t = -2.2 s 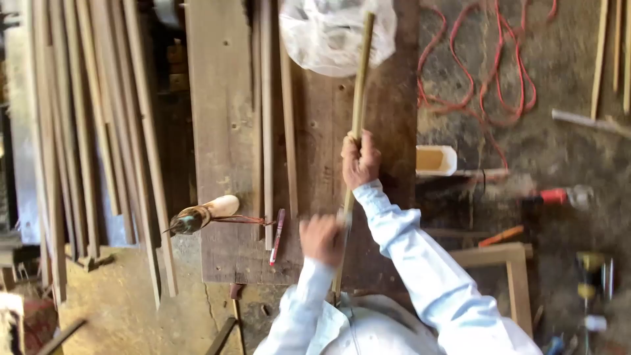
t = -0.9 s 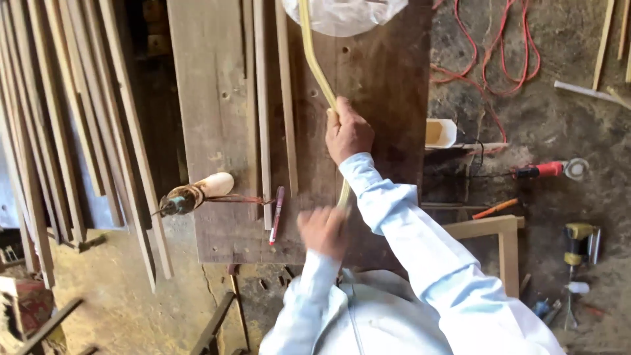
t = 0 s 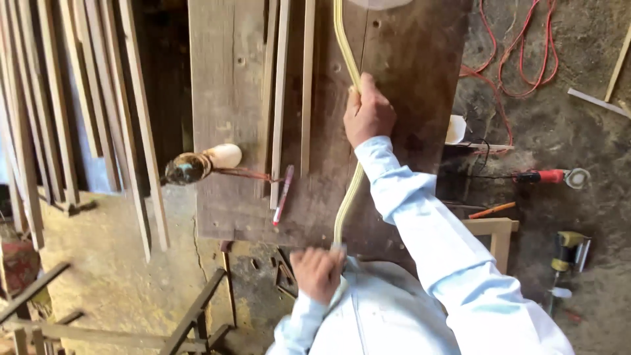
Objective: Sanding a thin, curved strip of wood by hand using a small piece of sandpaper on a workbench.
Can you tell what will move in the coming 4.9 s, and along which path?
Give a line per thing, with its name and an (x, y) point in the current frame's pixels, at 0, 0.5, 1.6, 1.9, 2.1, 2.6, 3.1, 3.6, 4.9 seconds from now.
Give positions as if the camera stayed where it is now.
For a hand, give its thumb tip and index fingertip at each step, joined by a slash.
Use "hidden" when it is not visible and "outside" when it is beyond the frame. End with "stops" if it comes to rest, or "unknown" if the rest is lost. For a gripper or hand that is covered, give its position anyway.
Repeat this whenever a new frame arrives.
thin curved wooden strip: (361, 104) (357, 100) (376, 142) (370, 156) (370, 154) (371, 152) (371, 152) (370, 155) (365, 158)
small grey piece of sandpaper: (338, 249) (343, 208) (355, 205) (362, 172) (357, 179) (364, 172) (353, 190) (363, 160) (363, 154)
left hand: (342, 253)/(334, 266) (349, 209)/(344, 219) (362, 207)/(349, 219) (366, 178)/(355, 188) (358, 188)/(348, 194) (368, 173)/(355, 166) (356, 194)/(341, 196) (369, 159)/(351, 167) (368, 154)/(346, 160)
right hand: (355, 89)/(361, 81) (351, 88)/(358, 80) (410, 7)/(387, 40) (407, 31)/(395, 57) (402, 27)/(391, 47) (404, 30)/(392, 48) (401, 24)/(387, 45) (403, 30)/(391, 48) (394, 28)/(382, 49)

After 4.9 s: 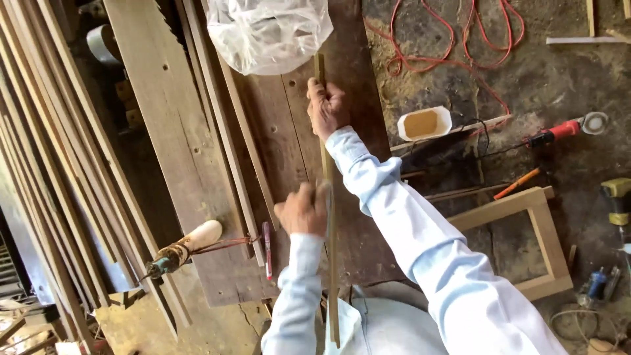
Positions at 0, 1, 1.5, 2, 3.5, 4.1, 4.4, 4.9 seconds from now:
small grey piece of sandpaper: (326, 189) (330, 164) (328, 192) (325, 166) (328, 183) (288, 174) (330, 220) (320, 185)
left hand: (330, 188)/(314, 198) (334, 159)/(322, 174) (328, 185)/(319, 198) (327, 159)/(316, 169) (328, 180)/(319, 191) (286, 176)/(283, 174) (336, 224)/(322, 228) (323, 188)/(312, 203)

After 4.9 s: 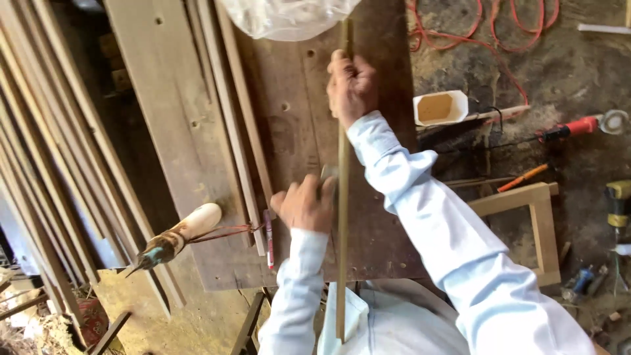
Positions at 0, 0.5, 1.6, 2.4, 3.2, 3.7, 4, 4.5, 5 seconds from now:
thin curved wooden strip: (343, 177) (344, 174) (343, 181) (345, 180) (346, 169) (345, 157) (346, 160) (345, 150) (351, 168)
small grey piece of sandpaper: (329, 175) (344, 206) (340, 169) (320, 138) (336, 223) (349, 186) (341, 210) (350, 189) (329, 195)
left hand: (333, 179)/(319, 194) (345, 206)/(336, 222) (338, 171)/(331, 185) (321, 141)/(313, 152) (332, 221)/(328, 237) (350, 182)/(338, 199) (335, 207)/(332, 217) (348, 185)/(336, 203) (323, 187)/(318, 211)
right hand: (337, 49)/(334, 75) (343, 48)/(337, 74) (339, 54)/(332, 72) (335, 52)/(331, 69) (338, 59)/(344, 79) (337, 56)/(343, 78) (338, 58)/(347, 79) (339, 55)/(348, 75) (335, 56)/(341, 73)

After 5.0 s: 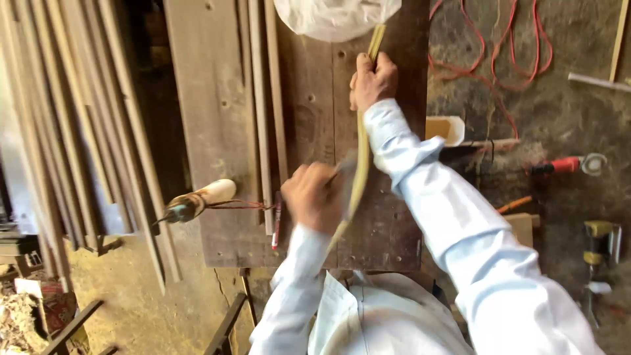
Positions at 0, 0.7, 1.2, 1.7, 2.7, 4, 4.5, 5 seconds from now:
thin curved wooden strip: (363, 158) (311, 171) (300, 183) (335, 176) (335, 173) (334, 173) (336, 175) (337, 161)
small grey piece of sandpaper: (346, 173) (281, 313) (303, 290) (337, 248) (324, 237) (324, 245) (318, 278) (324, 271)
left hand: (341, 165)/(335, 186) (274, 304)/(275, 309) (300, 290)/(300, 294) (339, 252)/(334, 242) (328, 237)/(327, 241) (325, 246)/(323, 246) (317, 277)/(315, 283) (325, 271)/(322, 270)
right hand: (363, 57)/(366, 73) (324, 275)/(334, 275) (307, 141)/(309, 112) (353, 131)/(363, 124) (356, 132)/(362, 125) (354, 134)/(362, 125) (355, 135)/(363, 127) (363, 104)/(371, 82)

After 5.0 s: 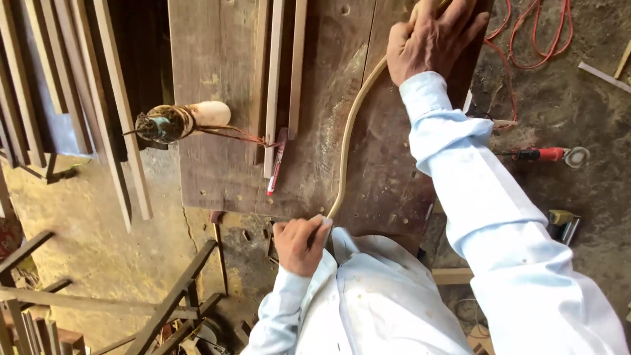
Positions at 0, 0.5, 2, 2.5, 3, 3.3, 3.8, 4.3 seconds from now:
thin curved wooden strip: (358, 102) (359, 101) (357, 95) (359, 97) (355, 100) (359, 96) (361, 93) (363, 88)
small grey piece of sandpaper: (325, 224) (329, 205) (337, 176) (337, 202) (329, 217) (335, 208) (323, 228) (345, 165)
left hand: (328, 224)/(323, 223) (330, 204)/(324, 218) (339, 172)/(337, 182) (338, 199)/(335, 213) (332, 216)/(328, 217) (338, 206)/(330, 212) (325, 227)/(319, 235) (348, 158)/(340, 173)
right hand: (407, 30)/(425, 2) (408, 30)/outside (405, 28)/(417, 16) stops

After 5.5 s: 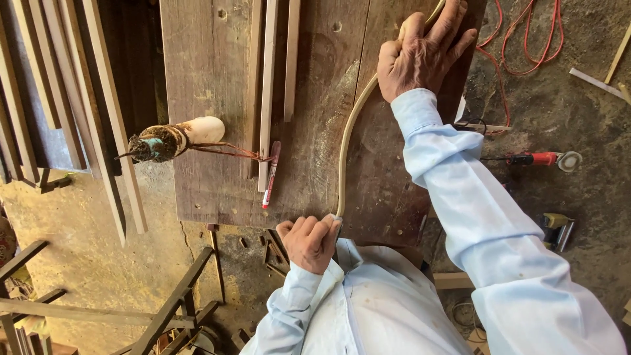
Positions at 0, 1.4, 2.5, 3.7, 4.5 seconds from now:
thin curved wooden strip: (358, 106) (352, 115) (361, 132) (367, 127) (366, 127)
small grey piece of sandpaper: (335, 221) (305, 251) (330, 216) (341, 184) (349, 181)
left hand: (337, 219)/(332, 225) (314, 255)/(294, 234) (333, 216)/(320, 230) (347, 179)/(330, 196) (355, 175)/(333, 192)
right hand: (399, 48)/(409, 37) (397, 59)/(403, 34) (399, 29)/(410, 14) (400, 42)/(405, 25) (400, 41)/(406, 25)

